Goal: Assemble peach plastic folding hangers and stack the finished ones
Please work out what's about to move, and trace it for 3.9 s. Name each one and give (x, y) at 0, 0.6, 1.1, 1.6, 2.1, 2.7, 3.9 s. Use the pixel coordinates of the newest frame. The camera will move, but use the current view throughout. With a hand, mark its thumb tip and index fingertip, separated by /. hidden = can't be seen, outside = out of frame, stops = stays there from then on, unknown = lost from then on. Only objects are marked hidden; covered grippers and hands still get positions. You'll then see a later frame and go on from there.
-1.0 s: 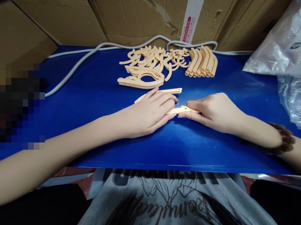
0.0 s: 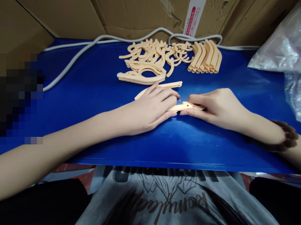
peach plastic hanger arm: (169, 109) (169, 111) (170, 110) (169, 111) (169, 110) (167, 113) (167, 120)
peach plastic hanger hook: (196, 106) (198, 108) (199, 110) (197, 112) (196, 111) (194, 114) (194, 118)
left hand: (176, 112)/(174, 112) (177, 112)/(175, 113) (178, 113)/(176, 114) (177, 113)/(176, 114) (177, 112)/(171, 116) (178, 116)/(168, 118) (168, 106)/(172, 114)
right hand: (180, 107)/(200, 112) (181, 109)/(197, 116) (182, 113)/(196, 112) (181, 112)/(196, 110) (183, 110)/(195, 110) (181, 117)/(194, 117) (181, 122)/(194, 121)

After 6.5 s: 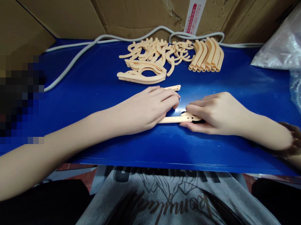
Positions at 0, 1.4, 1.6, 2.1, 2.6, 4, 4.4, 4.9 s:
peach plastic hanger arm: (166, 119) (166, 120) (166, 120) (166, 120) (171, 122) (170, 115) stops
peach plastic hanger hook: (194, 117) (194, 118) (194, 117) (194, 117) (200, 118) (198, 112) stops
left hand: (167, 107)/(175, 111) (166, 107)/(174, 109) (167, 107)/(175, 110) (166, 106)/(175, 110) (178, 123)/(172, 124) (177, 119)/(175, 119) (176, 119)/(174, 120) (177, 118)/(172, 120)
right hand: (181, 123)/(196, 121) (181, 123)/(197, 121) (180, 123)/(197, 121) (180, 122)/(196, 121) (185, 128)/(204, 123) (181, 117)/(204, 117) (180, 117)/(202, 117) (181, 118)/(200, 118)

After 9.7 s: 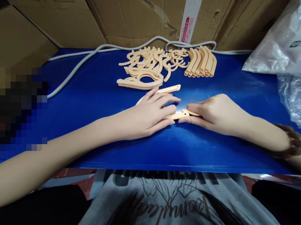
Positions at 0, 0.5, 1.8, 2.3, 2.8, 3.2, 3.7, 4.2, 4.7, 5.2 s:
left hand: (173, 121)/(169, 121) (173, 119)/(172, 119) (174, 122)/(170, 124) (174, 121)/(172, 123) (177, 120)/(174, 123) (174, 117)/(174, 118) (173, 117)/(173, 118) (174, 115)/(172, 118) (173, 116)/(170, 118) (172, 116)/(170, 118)
right hand: (181, 119)/(196, 120) (182, 117)/(191, 112) (180, 120)/(196, 122) (179, 120)/(192, 119) (179, 121)/(188, 118) (180, 117)/(199, 119) (177, 118)/(198, 119) (178, 113)/(201, 114) (178, 116)/(200, 116) (179, 119)/(200, 116)

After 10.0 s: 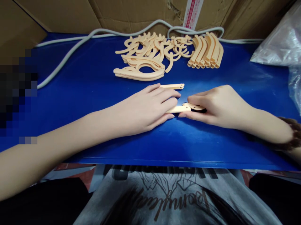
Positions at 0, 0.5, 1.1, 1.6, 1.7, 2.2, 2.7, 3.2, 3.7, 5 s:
right hand: (179, 115)/(201, 112) (178, 108)/(202, 112) (182, 112)/(198, 113) (181, 111)/(199, 114) (180, 111)/(199, 114) (181, 112)/(199, 113) (181, 111)/(199, 114) (180, 111)/(198, 113) (179, 107)/(198, 114) (178, 110)/(195, 114)

